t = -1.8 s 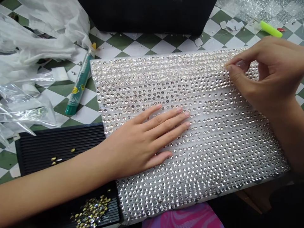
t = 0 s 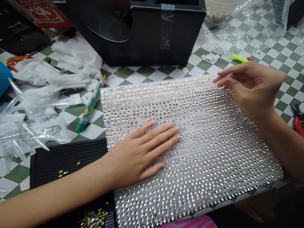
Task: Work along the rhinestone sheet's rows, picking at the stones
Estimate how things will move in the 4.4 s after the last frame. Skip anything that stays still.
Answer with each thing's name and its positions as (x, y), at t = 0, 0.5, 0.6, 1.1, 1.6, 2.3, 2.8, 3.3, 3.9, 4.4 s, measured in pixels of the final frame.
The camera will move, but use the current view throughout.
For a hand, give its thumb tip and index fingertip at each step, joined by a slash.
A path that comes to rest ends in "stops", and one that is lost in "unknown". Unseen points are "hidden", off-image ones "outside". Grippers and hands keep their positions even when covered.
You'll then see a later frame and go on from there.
small translucent white plastic pick: (225, 78) (223, 84) (223, 85) (222, 86) (222, 86) (226, 84) (225, 85) (231, 83) (229, 84) (228, 85)
right hand: (217, 81)/(218, 74) (214, 85)/(216, 88) (213, 85)/(216, 89) (215, 85)/(216, 90) (215, 85)/(215, 89) (218, 84)/(220, 88) (217, 84)/(217, 89) (224, 81)/(223, 87) (222, 81)/(221, 87) (223, 78)/(220, 86)

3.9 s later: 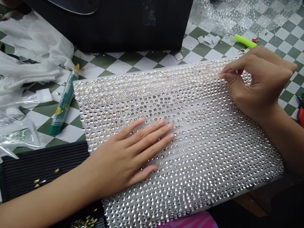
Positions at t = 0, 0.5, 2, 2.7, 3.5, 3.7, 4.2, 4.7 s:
small translucent white plastic pick: (231, 72) (230, 73) (240, 72) (246, 69) (242, 70) (242, 70) (248, 69) (245, 71)
right hand: (223, 68)/(221, 76) (224, 65)/(220, 75) (238, 64)/(230, 74) (250, 59)/(236, 72) (236, 65)/(232, 74) (236, 66)/(231, 75) (246, 66)/(238, 74) (246, 68)/(237, 74)

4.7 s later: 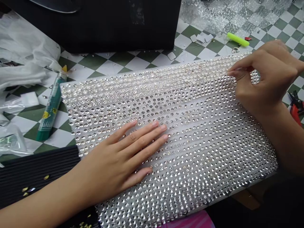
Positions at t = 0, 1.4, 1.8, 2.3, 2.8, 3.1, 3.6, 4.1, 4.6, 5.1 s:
small translucent white plastic pick: (238, 70) (247, 68) (245, 69) (251, 67) (250, 67) (249, 68) (252, 67) (251, 68) (264, 60) (253, 63)
right hand: (239, 66)/(230, 73) (242, 66)/(237, 72) (243, 68)/(237, 73) (246, 65)/(242, 71) (242, 67)/(239, 72) (242, 67)/(239, 72) (248, 66)/(243, 72) (246, 66)/(243, 72) (250, 59)/(251, 65) (244, 66)/(245, 61)

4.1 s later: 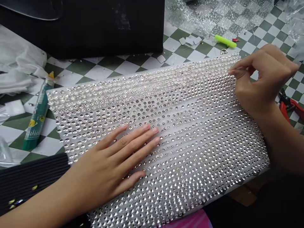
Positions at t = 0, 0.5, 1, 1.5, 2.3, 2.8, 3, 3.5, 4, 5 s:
small translucent white plastic pick: (239, 69) (249, 61) (240, 64) (258, 42) (253, 53) (249, 59) (274, 45) outside (265, 68) (245, 64)
left hand: (151, 170)/(166, 140) (150, 169)/(165, 140) (150, 168)/(163, 141) (139, 155)/(161, 138) (245, 127)/(256, 115) (248, 128)/(252, 117) (247, 128)/(252, 117) (249, 129)/(251, 117) (246, 129)/(251, 118) (251, 124)/(254, 119)
right hand: (235, 67)/(232, 73) (237, 60)/(239, 66) (231, 67)/(233, 62) (260, 43)/(258, 36) (240, 62)/(242, 58) (240, 63)/(242, 64) (288, 38)/(262, 53) outside/(288, 54) (271, 65)/(262, 68) (234, 67)/(236, 71)

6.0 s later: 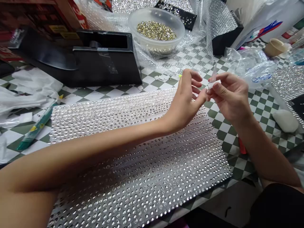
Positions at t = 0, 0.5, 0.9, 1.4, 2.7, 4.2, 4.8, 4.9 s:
small translucent white plastic pick: (214, 84) (209, 87) (205, 92) (212, 95) (189, 95) (192, 96) (195, 94) (197, 93)
left hand: (206, 90)/(202, 85) (208, 94)/(203, 92) (207, 95)/(198, 93) (208, 96)/(202, 100) (141, 194)/(150, 172) unknown
right hand: (211, 85)/(210, 82) (206, 95)/(212, 90) (202, 101)/(205, 100) (204, 100)/(217, 88) (182, 96)/(187, 96) (187, 96)/(189, 98) (189, 95)/(193, 96) (191, 94)/(195, 94)

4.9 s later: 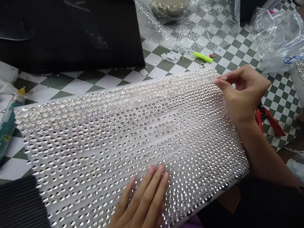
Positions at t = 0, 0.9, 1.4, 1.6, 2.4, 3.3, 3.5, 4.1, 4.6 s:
small translucent white plastic pick: (223, 79) (211, 81) (215, 78) (215, 79) (219, 79) (222, 79) (221, 79) (227, 77) (222, 78)
left hand: (162, 195)/(170, 172) (208, 119)/(211, 98) (210, 119)/(212, 98) (211, 120)/(212, 98) stops
right hand: (213, 80)/(220, 81) (205, 82)/(211, 84) (209, 81)/(216, 83) (210, 81)/(217, 83) (213, 77)/(219, 83) (215, 75)/(222, 82) (214, 75)/(222, 83) (220, 74)/(226, 80) (217, 79)/(223, 83)

